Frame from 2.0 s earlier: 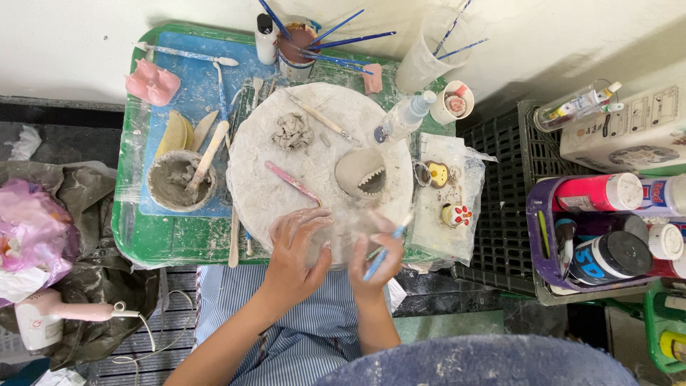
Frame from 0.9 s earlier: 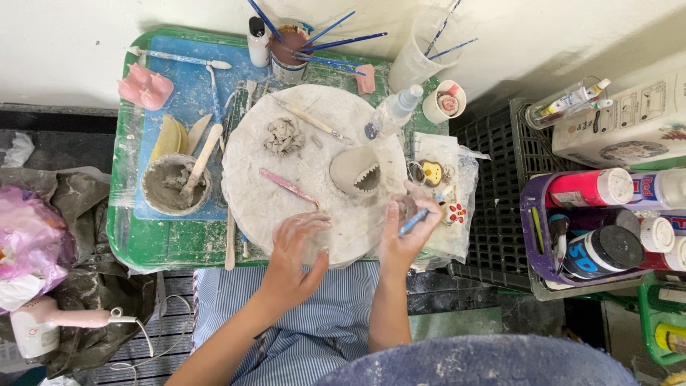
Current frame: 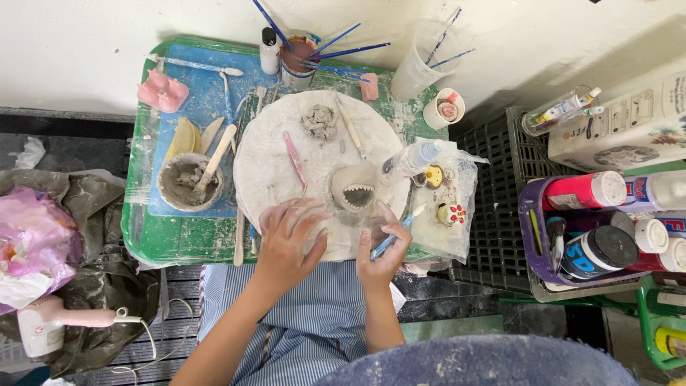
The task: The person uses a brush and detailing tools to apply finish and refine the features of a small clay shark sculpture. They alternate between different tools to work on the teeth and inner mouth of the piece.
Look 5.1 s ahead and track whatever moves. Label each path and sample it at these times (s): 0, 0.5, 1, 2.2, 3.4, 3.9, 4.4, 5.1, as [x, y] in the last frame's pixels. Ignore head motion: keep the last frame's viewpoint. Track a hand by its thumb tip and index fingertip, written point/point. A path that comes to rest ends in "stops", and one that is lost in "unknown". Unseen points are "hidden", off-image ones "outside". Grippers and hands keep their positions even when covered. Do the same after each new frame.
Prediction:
blue-handled paintbrush: [394, 235] [387, 238] [389, 237] [397, 220] [412, 270] [351, 289] [287, 292] [265, 265]
round white pottery turntable: [322, 176] [320, 175] [320, 178] [319, 177] [321, 178] [321, 178] [321, 178] [320, 191]
left hand: [324, 234]/[322, 213] [323, 227]/[323, 207] [315, 226]/[313, 202] [323, 230]/[320, 204] [287, 233]/[275, 221] [288, 255]/[288, 237] [282, 298]/[285, 283] [252, 266]/[256, 255]
right hand: [365, 229]/[385, 228] [359, 235]/[376, 232] [358, 237]/[376, 231] [339, 214]/[385, 212] [380, 261]/[399, 263] [336, 301]/[329, 285] [303, 333]/[283, 325] [331, 250]/[335, 234]

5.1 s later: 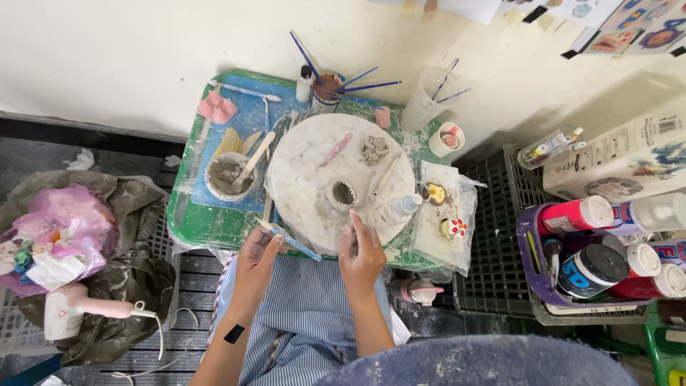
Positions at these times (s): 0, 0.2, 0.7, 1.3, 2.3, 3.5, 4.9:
blue-handled paintbrush: [289, 240] [292, 238] [293, 238] [298, 238] [233, 180] [386, 246] [375, 252]
left hand: [280, 239]/[283, 231] [282, 235]/[285, 227] [282, 234]/[286, 225] [288, 236]/[291, 225] [193, 227]/[195, 220] [368, 223]/[358, 204] [362, 223]/[359, 207]
right hand: [348, 228]/[353, 213] [349, 228]/[352, 212] [352, 229]/[355, 215] [353, 239]/[359, 231] [236, 185]/[235, 179] [393, 263]/[392, 254] [378, 268]/[376, 254]

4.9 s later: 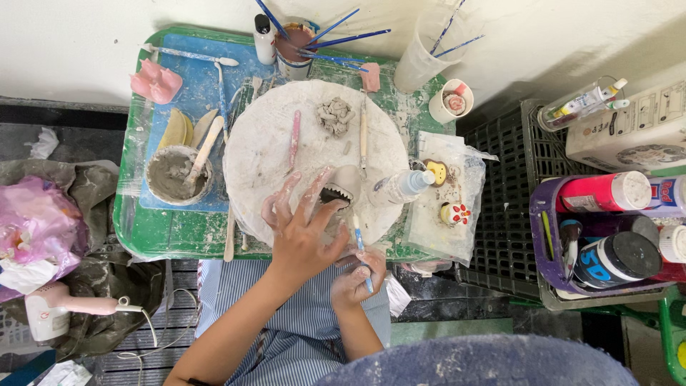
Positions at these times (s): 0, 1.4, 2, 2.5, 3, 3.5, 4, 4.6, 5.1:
blue-handled paintbrush: [362, 252] [366, 248] [363, 246] [361, 252] [380, 233] [383, 232] [392, 237] [374, 210] [378, 213]
clear spray bottle with blue cap: [401, 187] [401, 187] [401, 187] [401, 187] [401, 187] [401, 187] [342, 151] [223, 105] [249, 105]
gray clay shark sculpture: [339, 191] [338, 189] [338, 189] [337, 190] [326, 191] stops
left hand: [342, 225]/[337, 207] [347, 218]/[341, 206] [345, 223]/[339, 206] [343, 221]/[337, 206] [326, 224]/[323, 207] [325, 233]/[318, 203] [371, 190]/[348, 145] [254, 119]/[199, 66] [282, 129]/[231, 67]
right hand: [365, 272]/[364, 254] [380, 271]/[373, 252] [376, 270]/[368, 253] [366, 269]/[365, 255] [390, 236]/[394, 232] [395, 233]/[396, 221] [398, 236]/[404, 232] [380, 215]/[391, 206] [383, 218]/[394, 210]

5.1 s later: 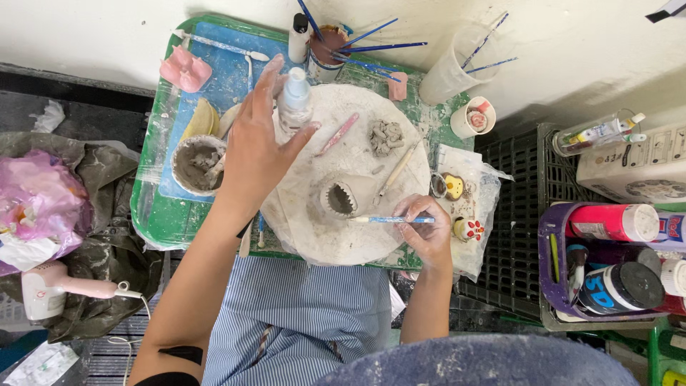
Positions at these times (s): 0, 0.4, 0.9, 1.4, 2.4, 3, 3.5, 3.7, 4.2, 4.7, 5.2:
blue-handled paintbrush: [393, 220] [390, 220] [383, 228] [383, 229] [391, 227] [396, 227] stops
left hand: [314, 128]/[276, 63] [301, 152]/[271, 106] [334, 234]/[330, 212] [333, 228]/[331, 214] [333, 232]/[332, 213] [336, 231]/[335, 213] [337, 231]/[335, 213] stops
right hand: [399, 225]/[410, 218] [397, 226]/[409, 218] [390, 233]/[402, 228] [388, 234]/[402, 231] [398, 231]/[410, 228] [403, 232]/[415, 227] [404, 231]/[416, 226] stops

